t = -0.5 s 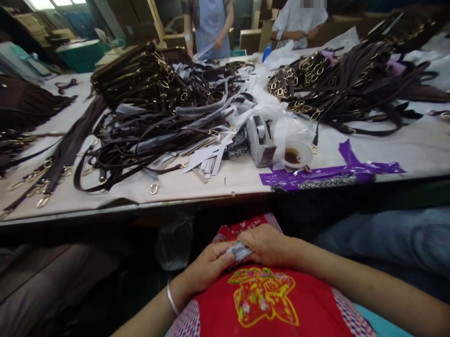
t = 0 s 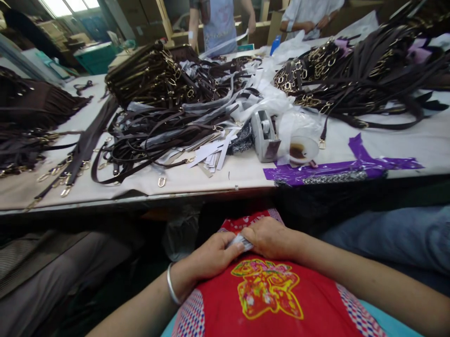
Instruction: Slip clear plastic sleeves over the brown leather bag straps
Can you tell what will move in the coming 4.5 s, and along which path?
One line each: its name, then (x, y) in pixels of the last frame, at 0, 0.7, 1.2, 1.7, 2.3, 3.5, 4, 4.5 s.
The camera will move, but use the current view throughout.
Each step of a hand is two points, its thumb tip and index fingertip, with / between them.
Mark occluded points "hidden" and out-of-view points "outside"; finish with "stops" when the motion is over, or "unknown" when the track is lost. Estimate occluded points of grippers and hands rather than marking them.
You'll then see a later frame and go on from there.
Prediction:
brown leather strap in clear plastic sleeve: (241, 243) (222, 246) (215, 234) (209, 231) (201, 209) hidden hidden (243, 249)
white paper strip: hidden hidden hidden (209, 145) (219, 217) hidden hidden hidden
left hand: (247, 245)/(244, 255) (229, 244)/(234, 255) (208, 241)/(220, 248) (201, 238)/(212, 246) (192, 208)/(201, 204) unknown
right hand: (246, 246)/(247, 240) (221, 264)/(228, 244) (222, 165)/(217, 164) (216, 145)/(219, 152) (226, 222)/(230, 229) unknown

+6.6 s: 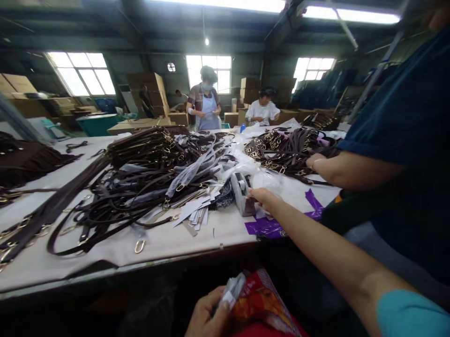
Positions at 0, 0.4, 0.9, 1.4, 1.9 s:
brown leather strap in clear plastic sleeve: (232, 291) (229, 292) (213, 277) (209, 274) (212, 267)
left hand: (232, 297)/(240, 291) (229, 298)/(238, 297) (211, 290)/(219, 283) (215, 294)/(216, 299) (218, 295)/(216, 292)
right hand: (246, 187)/(247, 190) (252, 202)/(253, 206) (244, 231)/(245, 236) (212, 286)/(223, 298) (214, 283)/(228, 294)

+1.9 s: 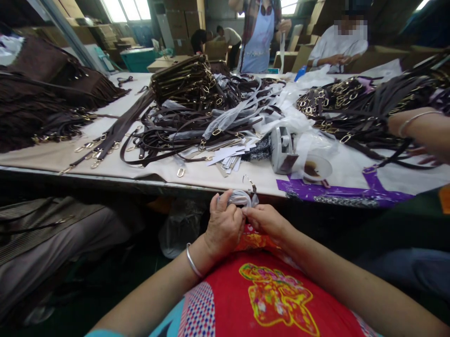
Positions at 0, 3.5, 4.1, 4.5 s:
brown leather strap in clear plastic sleeve: hidden (236, 162) (258, 242) (226, 193)
right hand: (241, 210)/(252, 221) (250, 132)/(242, 135) (286, 196)/(276, 193) (335, 275)/(335, 271)

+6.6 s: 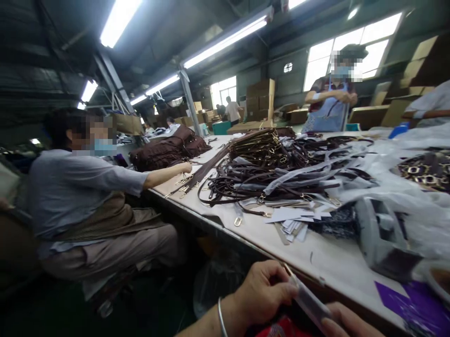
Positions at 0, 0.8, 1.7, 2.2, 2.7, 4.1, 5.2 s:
brown leather strap in clear plastic sleeve: (308, 301) outside (296, 304) (317, 313) (319, 322) (317, 327) outside
left hand: (302, 294)/(289, 292) outside (273, 244)/(275, 241) (303, 317)/(311, 304) (315, 318)/outside (303, 316)/outside outside

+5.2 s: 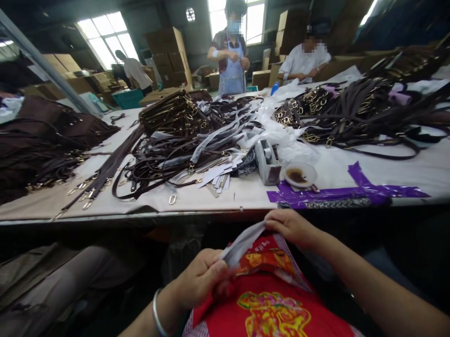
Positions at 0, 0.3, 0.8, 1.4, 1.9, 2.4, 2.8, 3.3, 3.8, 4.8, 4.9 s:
brown leather strap in clear plastic sleeve: (239, 246) (207, 220) (200, 225) (231, 251) (222, 257) (213, 218) (219, 227) (231, 255) (230, 277) (200, 251) (203, 252)
left hand: (226, 260)/(229, 284) (187, 215)/(194, 228) (166, 197)/(182, 193) (232, 261)/(225, 275) (206, 248)/(223, 277) (191, 213)/(214, 223) (200, 220)/(222, 231) (237, 260)/(233, 271) (226, 273)/(234, 283) (186, 248)/(194, 254) (189, 249)/(197, 256)
right hand: (263, 224)/(268, 229) (246, 244)/(245, 235) (235, 264)/(239, 287) (258, 233)/(252, 234) (249, 246)/(248, 247) (227, 234)/(221, 243) (230, 232)/(228, 239) (239, 263)/(241, 256) (236, 278)/(237, 270) (208, 248)/(207, 241) (204, 250)/(205, 247)

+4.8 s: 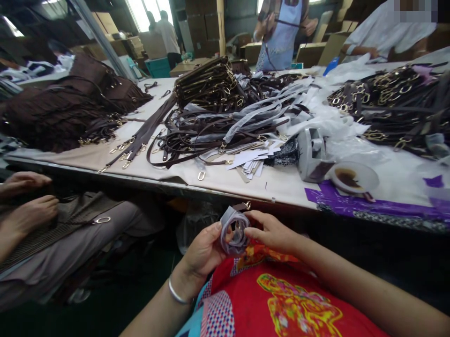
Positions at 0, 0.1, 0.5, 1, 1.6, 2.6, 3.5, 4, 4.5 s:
brown leather strap in clear plastic sleeve: (235, 232) (237, 233) (241, 244) (243, 239) (237, 237) hidden hidden hidden (280, 253)
left hand: (224, 226)/(229, 233) (226, 228)/(232, 236) (232, 240)/(238, 254) (236, 243)/(239, 255) (230, 242)/(239, 246) unknown
right hand: (244, 231)/(240, 223) (238, 232)/(236, 228) (242, 247)/(239, 249) (245, 241)/(240, 231) (254, 239)/(249, 240) (242, 168)/(243, 176) unknown

